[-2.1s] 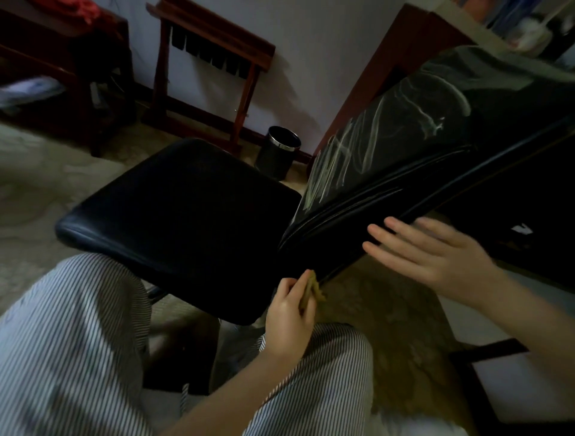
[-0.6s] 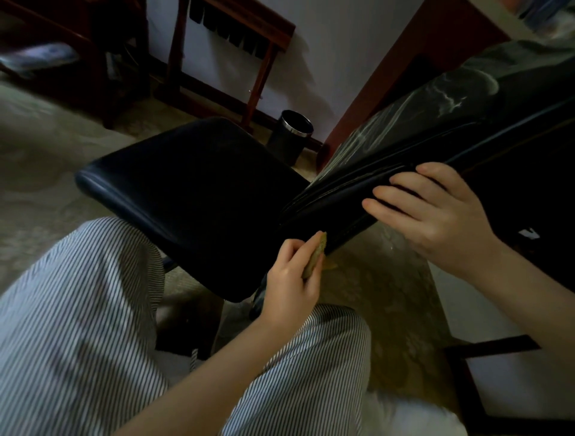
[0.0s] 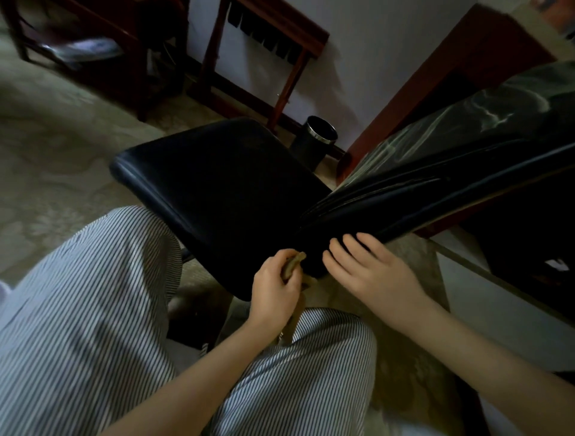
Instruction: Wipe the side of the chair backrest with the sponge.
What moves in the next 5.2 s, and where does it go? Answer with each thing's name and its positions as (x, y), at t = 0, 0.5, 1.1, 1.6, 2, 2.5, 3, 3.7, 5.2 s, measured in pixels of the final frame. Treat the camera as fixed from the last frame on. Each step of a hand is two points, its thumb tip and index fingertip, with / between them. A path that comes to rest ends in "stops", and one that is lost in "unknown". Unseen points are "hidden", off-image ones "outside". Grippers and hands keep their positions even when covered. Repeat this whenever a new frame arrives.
thin yellow sponge cloth: (295, 272) (313, 271) (273, 300) (303, 287) (258, 310) (265, 303) (277, 299) (257, 315) (299, 286)
left hand: (299, 263)/(301, 249) (316, 264)/(321, 246) (276, 299)/(275, 281) (309, 294)/(303, 259) (256, 315)/(254, 297) (267, 306)/(266, 291) (276, 302)/(281, 284) (258, 312)/(263, 311) (301, 282)/(304, 285)
right hand: (351, 262)/(336, 248) (341, 250)/(333, 246) (342, 246)/(333, 245) (339, 247)/(331, 245) (329, 267)/(320, 260) (318, 270)/(309, 264) (319, 271)/(312, 264) (324, 271)/(316, 268) (334, 274)/(325, 265)

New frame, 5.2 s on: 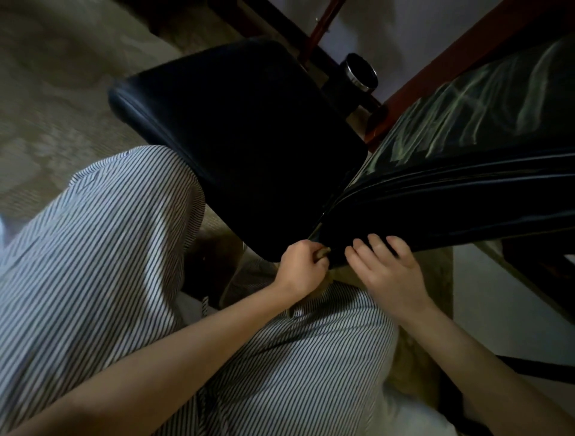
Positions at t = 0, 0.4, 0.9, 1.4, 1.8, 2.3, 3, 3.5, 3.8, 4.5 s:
thin yellow sponge cloth: (321, 256) (347, 248) (478, 223) (443, 200) outside outside outside outside outside (569, 154)
left hand: (324, 253)/(326, 256) (353, 245)/(358, 244) (487, 222)/(497, 199) (448, 199)/(458, 176) outside outside outside outside outside outside
right hand: (366, 252)/(356, 239) (371, 256)/(365, 241) (507, 242)/(511, 207) (502, 246)/(489, 213) outside outside outside outside outside outside

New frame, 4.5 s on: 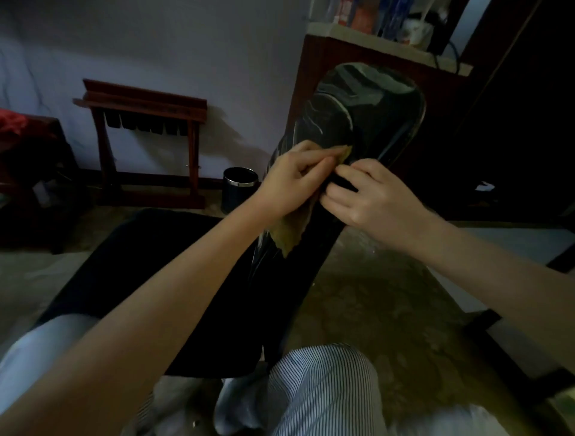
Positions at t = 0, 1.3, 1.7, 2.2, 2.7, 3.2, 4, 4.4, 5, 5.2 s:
thin yellow sponge cloth: (305, 202) (316, 160) (311, 139) (306, 159) (336, 134) (302, 161) (320, 135) (291, 163) (298, 186) (303, 164)
left hand: (329, 161)/(341, 144) (321, 163)/(322, 157) (304, 141)/(311, 138) (308, 162)/(306, 150) (332, 138)/(335, 124) (299, 166)/(299, 157) (318, 140)/(317, 125) (290, 168)/(290, 157) (300, 191)/(298, 172) (302, 169)/(300, 155)
right hand: (339, 186)/(332, 191) (349, 184)/(332, 181) (342, 186)/(331, 186) (342, 186)/(333, 187) (342, 185)/(336, 188) (345, 180)/(338, 181) (327, 203)/(312, 200) (332, 203)/(311, 199) stops

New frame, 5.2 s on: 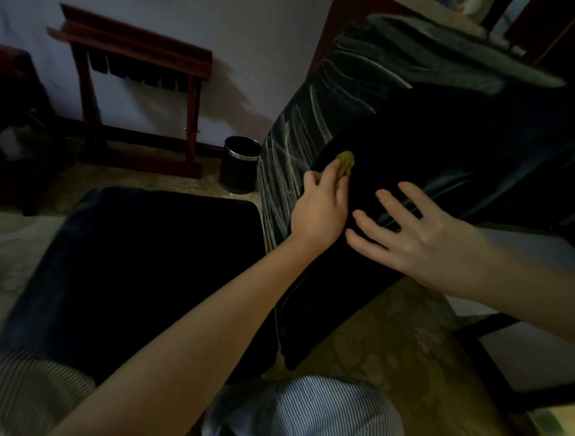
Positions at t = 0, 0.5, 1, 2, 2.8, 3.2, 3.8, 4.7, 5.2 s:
thin yellow sponge cloth: (344, 166) (283, 202) (284, 239) (272, 228) (312, 152) (275, 233) (287, 229) (276, 258) (275, 224)
left hand: (344, 173)/(341, 152) (287, 206)/(281, 197) (292, 237)/(284, 221) (278, 234)/(276, 225) (313, 163)/(311, 148) (278, 238)/(274, 225) (288, 239)/(286, 218) (278, 267)/(275, 248) (274, 233)/(272, 217)
right hand: (390, 232)/(360, 218) (392, 232)/(356, 218) (381, 273)/(334, 245) (341, 271)/(316, 256) (333, 271)/(316, 257) (345, 272)/(321, 255) (332, 304)/(313, 256) (300, 289)/(309, 255) (298, 288)/(304, 253)

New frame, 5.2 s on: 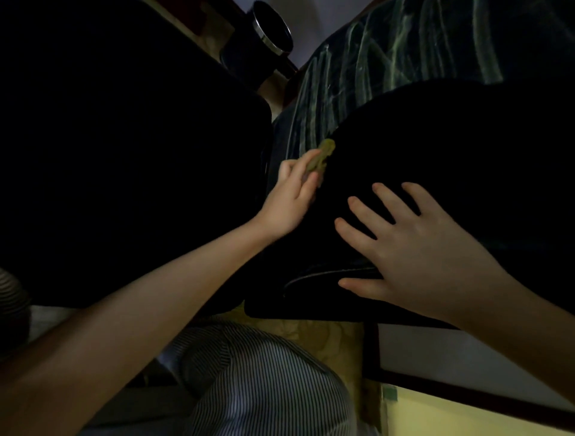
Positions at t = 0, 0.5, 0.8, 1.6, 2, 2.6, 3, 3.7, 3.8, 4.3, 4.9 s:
thin yellow sponge cloth: (321, 159) (285, 238) (345, 214) (290, 179) (277, 202) (300, 164) (280, 168) (265, 238) (267, 238) (270, 140) (262, 229)
left hand: (315, 171)/(318, 147) (289, 232)/(290, 214) (347, 240)/(345, 195) (291, 184)/(290, 166) (278, 209)/(275, 194) (298, 174)/(295, 154) (275, 189)/(277, 159) (258, 245)/(269, 232) (256, 236)/(267, 229) (259, 136)/(264, 128) (257, 234)/(265, 218)
right hand: (344, 270)/(354, 221) (342, 269)/(359, 215) (345, 269)/(376, 209) (287, 246)/(283, 206) (282, 247)/(282, 213) (290, 244)/(283, 214) (291, 246)/(280, 212) (292, 251)/(284, 215) (292, 250)/(284, 214) (287, 246)/(284, 212) (285, 250)/(284, 217)

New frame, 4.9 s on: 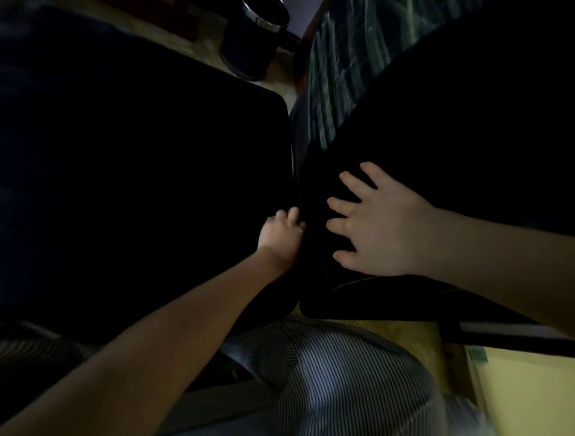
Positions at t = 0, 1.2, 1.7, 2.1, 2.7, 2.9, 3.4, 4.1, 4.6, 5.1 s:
thin yellow sponge cloth: (302, 226) (320, 266) (323, 275) (303, 230) (278, 194) (305, 225) (319, 189) (309, 244) (421, 145) hidden
left hand: (298, 231)/(302, 213) (330, 285)/(324, 260) (334, 306)/(326, 278) (304, 260)/(302, 234) (291, 216)/(286, 203) (318, 241)/(313, 224) (330, 210)/(331, 187) (322, 251)/(327, 241) (451, 168)/(433, 142) unknown
right hand: (328, 252)/(319, 214) (326, 251)/(317, 216) (327, 250)/(318, 217) (328, 249)/(317, 217) (327, 249)/(317, 217) (325, 249)/(316, 216) (316, 234)/(319, 204) (366, 235)/(353, 183) (473, 302)/(434, 175) outside

